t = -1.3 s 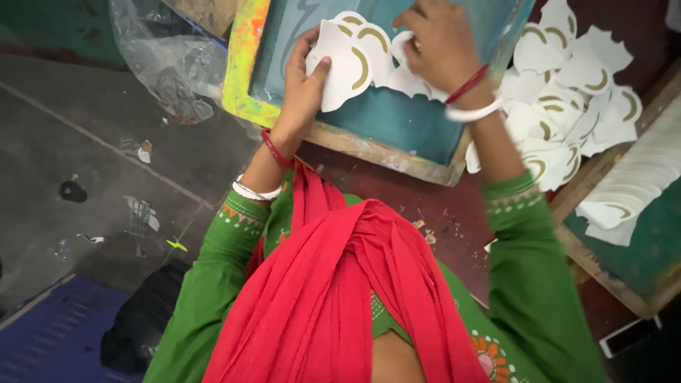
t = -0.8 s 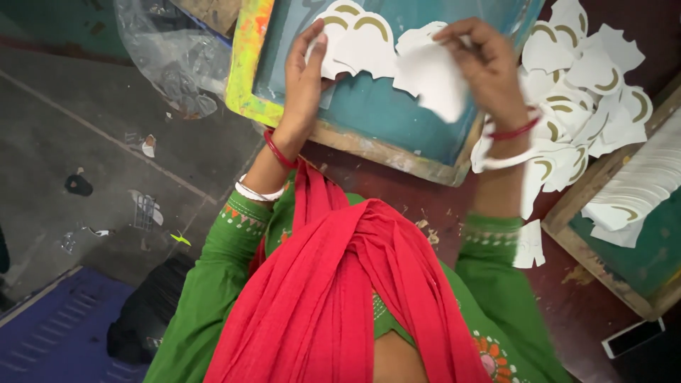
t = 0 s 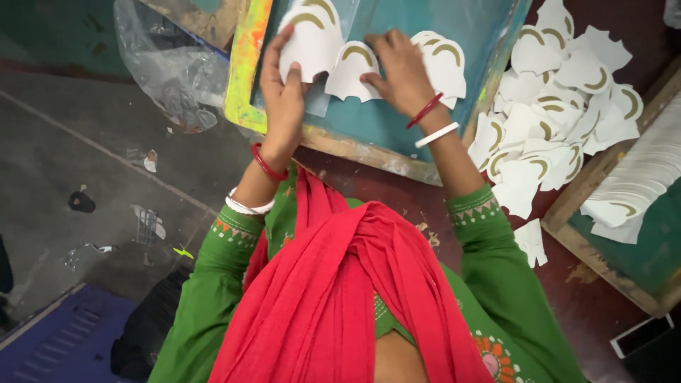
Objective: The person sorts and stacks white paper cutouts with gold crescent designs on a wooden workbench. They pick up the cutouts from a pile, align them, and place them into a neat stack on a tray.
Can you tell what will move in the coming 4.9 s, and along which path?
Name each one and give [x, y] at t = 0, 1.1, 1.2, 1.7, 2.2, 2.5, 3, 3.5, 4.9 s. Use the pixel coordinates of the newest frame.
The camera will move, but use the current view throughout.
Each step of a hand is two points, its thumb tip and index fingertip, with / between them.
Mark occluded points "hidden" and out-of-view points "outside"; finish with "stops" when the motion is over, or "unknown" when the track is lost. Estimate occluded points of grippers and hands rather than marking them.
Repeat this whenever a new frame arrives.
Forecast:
stack of white cutouts with gold crescents: [313, 38] [366, 59] [364, 61] [432, 64] [424, 63] [424, 65] [435, 53] [440, 27] [445, 15]
left hand: [298, 64]/[292, 27] [352, 78]/[339, 47] [349, 76]/[341, 54] [398, 69]/[392, 29] [410, 73]/[421, 11] [411, 77]/[419, 14] [417, 59]/[427, 13] [428, 53]/[438, 15] [419, 24]/outside
right hand: [364, 77]/[371, 41] [381, 70]/[393, 58] [381, 72]/[397, 56] [457, 67]/[471, 49] [424, 77]/[457, 35] [420, 85]/[442, 54] [439, 68]/[455, 43] [436, 47]/[454, 18] [456, 29]/[467, 9]

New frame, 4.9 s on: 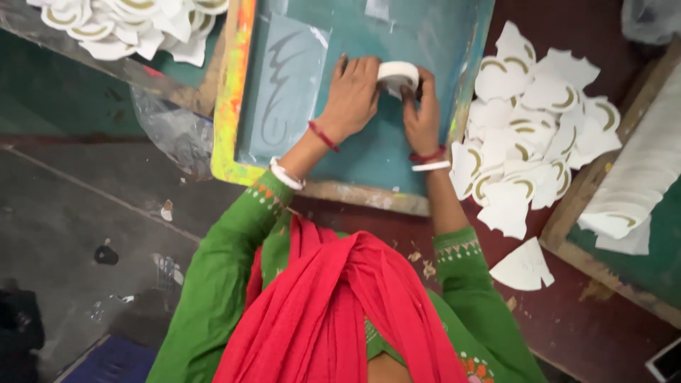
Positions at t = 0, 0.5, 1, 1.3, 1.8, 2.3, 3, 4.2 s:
stack of white cutouts with gold crescents: [398, 77] outside outside outside hidden hidden hidden hidden
loose heap of white cutouts with gold crescents: [529, 128] [529, 128] [529, 128] [529, 128] [529, 128] [498, 148] [482, 157] [482, 168]
left hand: [377, 86]/[377, 64] [377, 162]/[374, 127] [366, 164]/[367, 136] [370, 165]/[370, 138] [376, 190]/[385, 166] [434, 273]/[451, 261] [470, 169]/[469, 109] [475, 185]/[462, 142]
right hand: [409, 86]/[416, 69] outside outside outside [507, 179]/[531, 167] [464, 154]/[530, 119] [517, 171]/[535, 163] [507, 192]/[519, 180]

